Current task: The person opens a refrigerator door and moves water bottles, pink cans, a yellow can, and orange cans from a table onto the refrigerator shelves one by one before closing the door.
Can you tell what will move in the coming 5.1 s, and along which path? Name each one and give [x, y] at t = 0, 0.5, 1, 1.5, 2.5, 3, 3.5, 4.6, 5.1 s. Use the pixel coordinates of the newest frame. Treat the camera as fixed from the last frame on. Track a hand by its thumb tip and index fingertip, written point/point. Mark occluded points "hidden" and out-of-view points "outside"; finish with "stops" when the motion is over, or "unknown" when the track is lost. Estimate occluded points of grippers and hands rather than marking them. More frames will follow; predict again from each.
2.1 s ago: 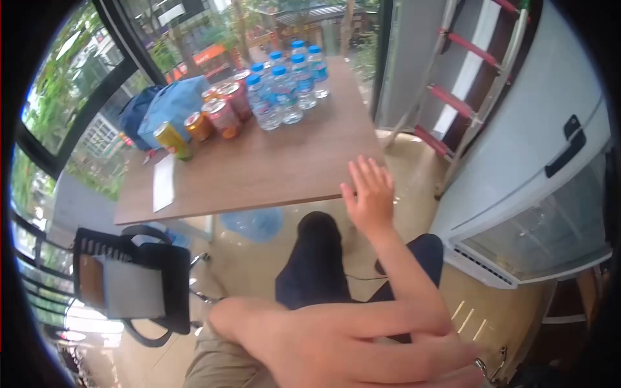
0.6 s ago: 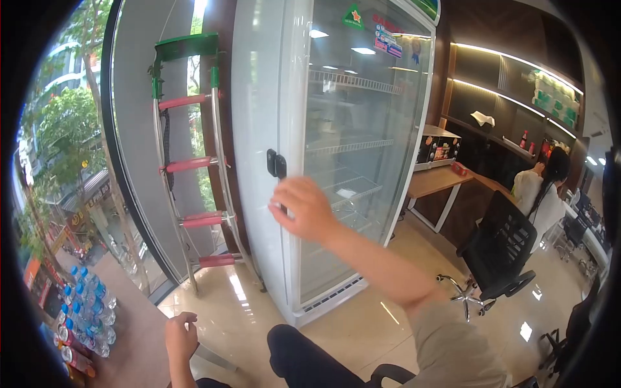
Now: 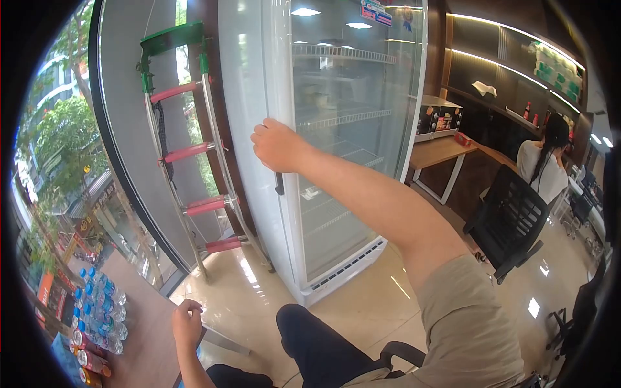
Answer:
glass refrigerator door: [349, 136] [348, 132] [363, 137] [421, 132] hidden hidden [486, 157] [482, 167] [471, 186]
right hand: [267, 154]/[271, 154] [264, 155]/[269, 155] [281, 173]/[290, 171] [374, 219]/[387, 217] unknown

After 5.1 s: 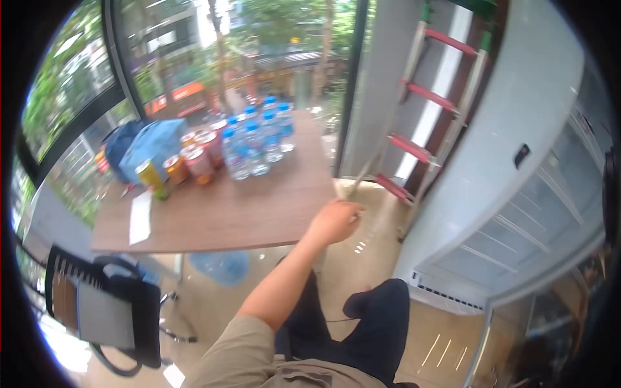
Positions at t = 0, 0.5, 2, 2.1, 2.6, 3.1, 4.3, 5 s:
water bottle with blue cap: [236, 156] [236, 156] [384, 246] [408, 257] [548, 245] [528, 190] [535, 168] [535, 168]
left hand: [359, 219]/[362, 209] [247, 194]/[242, 182] [378, 258]/[374, 237] [391, 268]/[388, 236] [355, 204]/[355, 196] [362, 209]/[357, 200] [357, 208]/[355, 203] [346, 209]/[346, 202]
right hand: [529, 378]/[535, 378] [348, 282]/[344, 276] [378, 268]/[404, 244] [397, 272]/[421, 249] [510, 235]/[521, 231] [502, 196]/[510, 193] [487, 176]/[494, 178] [412, 225]/[410, 223]

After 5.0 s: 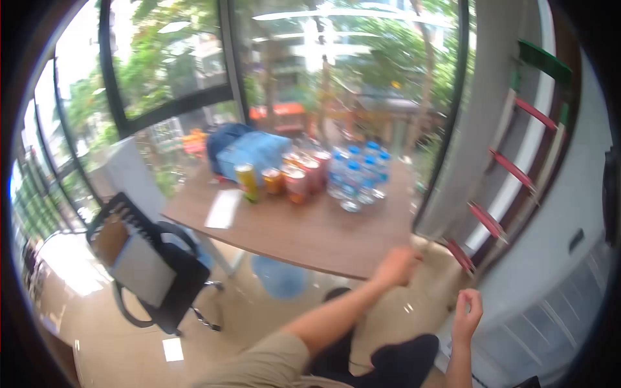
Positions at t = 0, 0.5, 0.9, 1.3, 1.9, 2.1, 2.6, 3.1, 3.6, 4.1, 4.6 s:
water bottle with blue cap: [351, 187] [351, 187] [353, 184] [353, 189] [413, 266] [480, 304] [579, 311] [565, 261] [564, 253] hidden hidden
left hand: [415, 264]/[418, 258] [347, 220]/[340, 206] [362, 199]/[342, 183] [361, 206]/[343, 192] [382, 282]/[385, 251] [377, 281]/[383, 249] [382, 279]/[389, 250] [382, 278]/[389, 250] [383, 278]/[391, 251] [377, 283]/[384, 251] [389, 281]/[385, 248]
right hand: [466, 293]/[466, 291] [363, 253]/[370, 236] [364, 245]/[374, 232] [367, 245]/[376, 233] [392, 273]/[399, 260] [453, 306]/[464, 294] [574, 301]/[570, 306] [549, 266]/[558, 272] [548, 260]/[554, 266] [546, 265]/[554, 265] [547, 303]/[550, 305]

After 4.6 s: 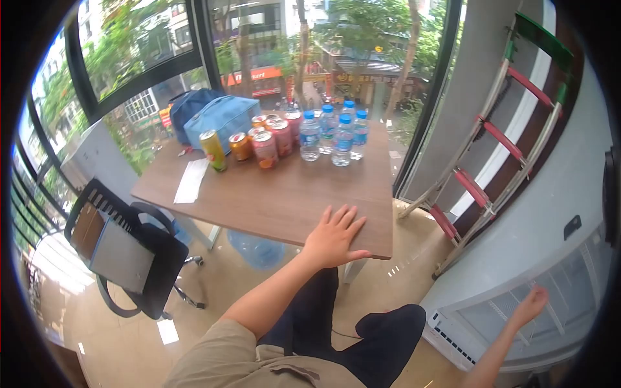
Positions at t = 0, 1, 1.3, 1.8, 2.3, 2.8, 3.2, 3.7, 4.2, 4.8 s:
water bottle with blue cap: [310, 137] [310, 136] [312, 132] [339, 194] [485, 294] [576, 278] [559, 256] [556, 245] [560, 250] hidden
left hand: [367, 253]/[362, 216] [316, 150]/[298, 137] [322, 149]/[310, 149] [341, 212]/[339, 197] [419, 244]/[424, 235] [416, 240]/[418, 238] [410, 228]/[413, 227] stops
right hand: [537, 284]/[540, 286] [335, 218]/[353, 197] [337, 217]/[352, 202] [352, 238]/[370, 221] [470, 299]/[483, 288] [566, 271]/[566, 278] [546, 255]/[553, 264] [538, 250]/[550, 253] [542, 253]/[562, 258] [500, 297]/[520, 297]

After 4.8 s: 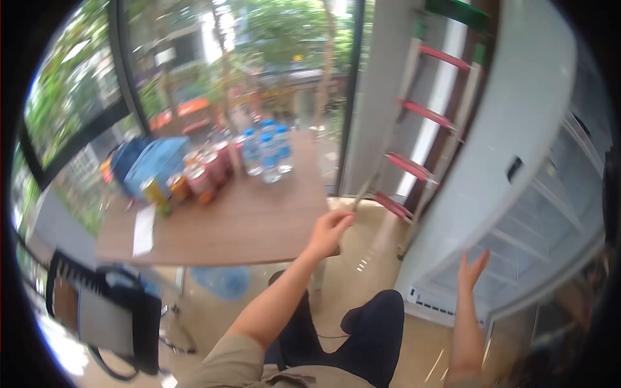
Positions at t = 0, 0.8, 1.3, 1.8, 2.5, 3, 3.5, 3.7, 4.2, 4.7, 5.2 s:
water bottle with blue cap: [270, 159] [268, 158] [271, 160] [308, 207] [515, 255] [511, 208] [506, 201] [505, 200] [504, 194] stops
left hand: [350, 217]/[353, 215] [276, 172]/[257, 166] [282, 173]/[262, 168] [314, 235]/[304, 215] [347, 254]/[349, 231] [341, 249]/[345, 232] stops
right hand: [466, 254]/[486, 247] [289, 217]/[296, 202] [291, 214]/[297, 199] [298, 221]/[312, 204] [497, 244]/[504, 243] [499, 214]/[509, 213] [492, 212]/[503, 216] [492, 210]/[502, 216] [492, 205]/[501, 212] [493, 206]/[507, 208] [496, 220]/[507, 218]

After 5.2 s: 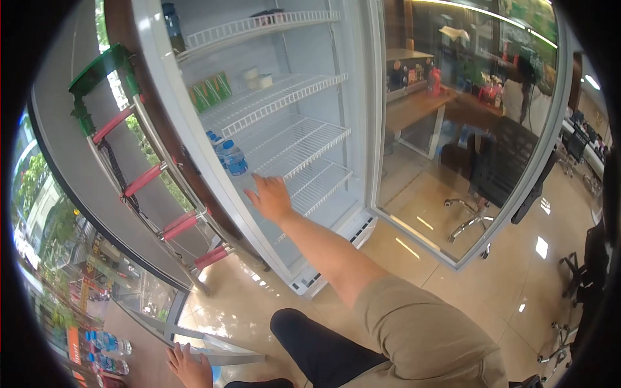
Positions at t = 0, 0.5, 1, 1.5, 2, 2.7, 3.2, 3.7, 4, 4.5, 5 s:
water bottle with blue cap: [110, 365] [110, 365] [110, 365] [107, 361] [111, 363] [149, 382] [195, 310] [290, 168] [267, 141] [247, 139] [236, 138]
left hand: [202, 357]/[186, 346] [190, 355]/[175, 349] [147, 386]/[136, 384] [119, 363]/[114, 372] [123, 364]/[118, 372] [169, 386]/[159, 379] [193, 363]/[181, 350] [199, 344]/[189, 337] [197, 339]/[187, 333] stops
right hand: [247, 192]/[255, 176] [233, 303]/[229, 294] outside/[157, 373] [158, 379]/[147, 361] [158, 378]/[148, 361] outside/[153, 370] [193, 329]/[195, 312] [273, 182]/[281, 177] [260, 156]/[277, 148] [243, 158]/[258, 144] [250, 162]/[250, 151]

